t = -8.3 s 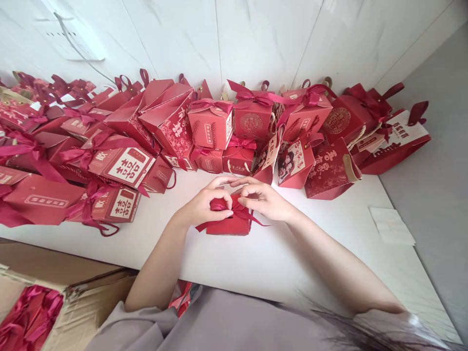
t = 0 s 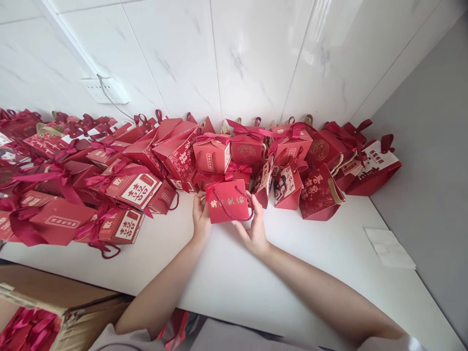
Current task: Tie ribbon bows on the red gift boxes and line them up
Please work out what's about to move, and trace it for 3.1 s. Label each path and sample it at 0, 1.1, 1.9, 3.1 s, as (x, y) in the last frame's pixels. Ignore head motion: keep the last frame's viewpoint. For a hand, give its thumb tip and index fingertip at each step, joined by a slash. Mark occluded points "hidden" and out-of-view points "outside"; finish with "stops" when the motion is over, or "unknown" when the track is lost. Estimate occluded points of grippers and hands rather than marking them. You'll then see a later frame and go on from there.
red gift box with round gold emblem and ribbon bow: (228, 201) (229, 196) (227, 193) (215, 223)
left hand: (210, 198)/(210, 190) (203, 196)/(228, 199) (212, 196)/(226, 191) (197, 207)/(201, 190)
right hand: (234, 220)/(251, 193) (243, 218)/(247, 190) (255, 210)/(257, 186) (233, 243)/(230, 199)

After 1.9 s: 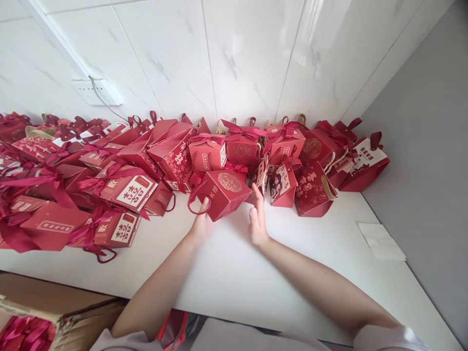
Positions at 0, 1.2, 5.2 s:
red gift box with round gold emblem and ribbon bow: (223, 193) (212, 223) hidden
left hand: (208, 196)/(223, 191) (194, 208)/(198, 191) unknown
right hand: (251, 209)/(253, 185) (230, 243)/(227, 199) (231, 222)/(228, 222)

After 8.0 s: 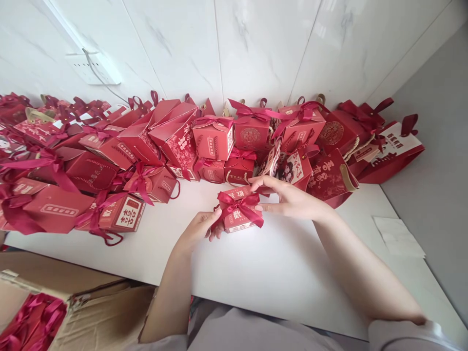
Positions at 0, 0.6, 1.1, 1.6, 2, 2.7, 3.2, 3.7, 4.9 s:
red gift box with white double-happiness panel and ribbon bow: (239, 210) (239, 213) (240, 215) (242, 217) (243, 219) (244, 218) (243, 218) (245, 218) (247, 216)
left hand: (222, 209)/(220, 232) (220, 216)/(217, 230) (221, 217)/(220, 229) (224, 222)/(225, 229) (224, 228)/(217, 238) (224, 221)/(222, 233) (219, 218)/(217, 231) (224, 228)/(228, 238) (229, 230)/(221, 238)
right hand: (258, 206)/(254, 196) (255, 218)/(259, 211) (254, 209)/(263, 218) (254, 204)/(266, 212) (254, 206)/(266, 213) (255, 205)/(270, 210) (253, 206)/(263, 212) (253, 205)/(260, 213) (255, 204)/(265, 208)

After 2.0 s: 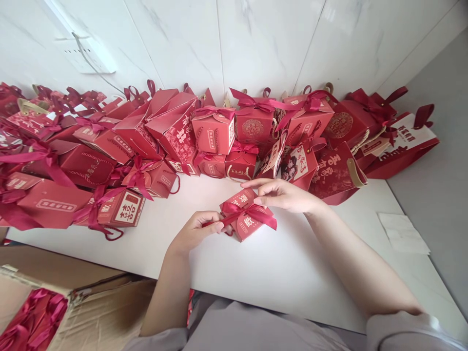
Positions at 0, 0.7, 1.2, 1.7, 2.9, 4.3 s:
left hand: (224, 224)/(218, 234) (224, 217)/(222, 229) (220, 214)/(218, 227) (225, 224)/(228, 234) (230, 226)/(222, 234) (234, 209)/(231, 198)
right hand: (256, 202)/(268, 209) (258, 201)/(272, 206) (255, 202)/(265, 208) (255, 201)/(262, 209) (257, 199)/(267, 204) (276, 218)/(281, 225)

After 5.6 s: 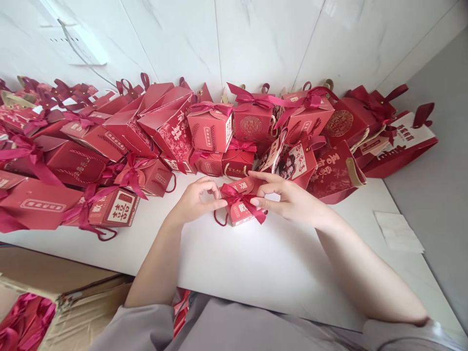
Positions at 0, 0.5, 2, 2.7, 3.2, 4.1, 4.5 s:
red gift box with white double-happiness panel and ribbon bow: (241, 202) (241, 207) (249, 214) (253, 212) stops
left hand: (227, 198)/(217, 198) (228, 207)/(220, 202) (232, 223)/(226, 228) (232, 214)/(224, 224) (235, 210)/(228, 224) (238, 212)/(228, 225) (238, 219)/(230, 228)
right hand: (252, 200)/(261, 209) (253, 200)/(255, 209) (259, 207)/(268, 211) (261, 203)/(272, 211) (258, 192)/(255, 204) (262, 204)/(273, 208) (262, 200)/(273, 204)

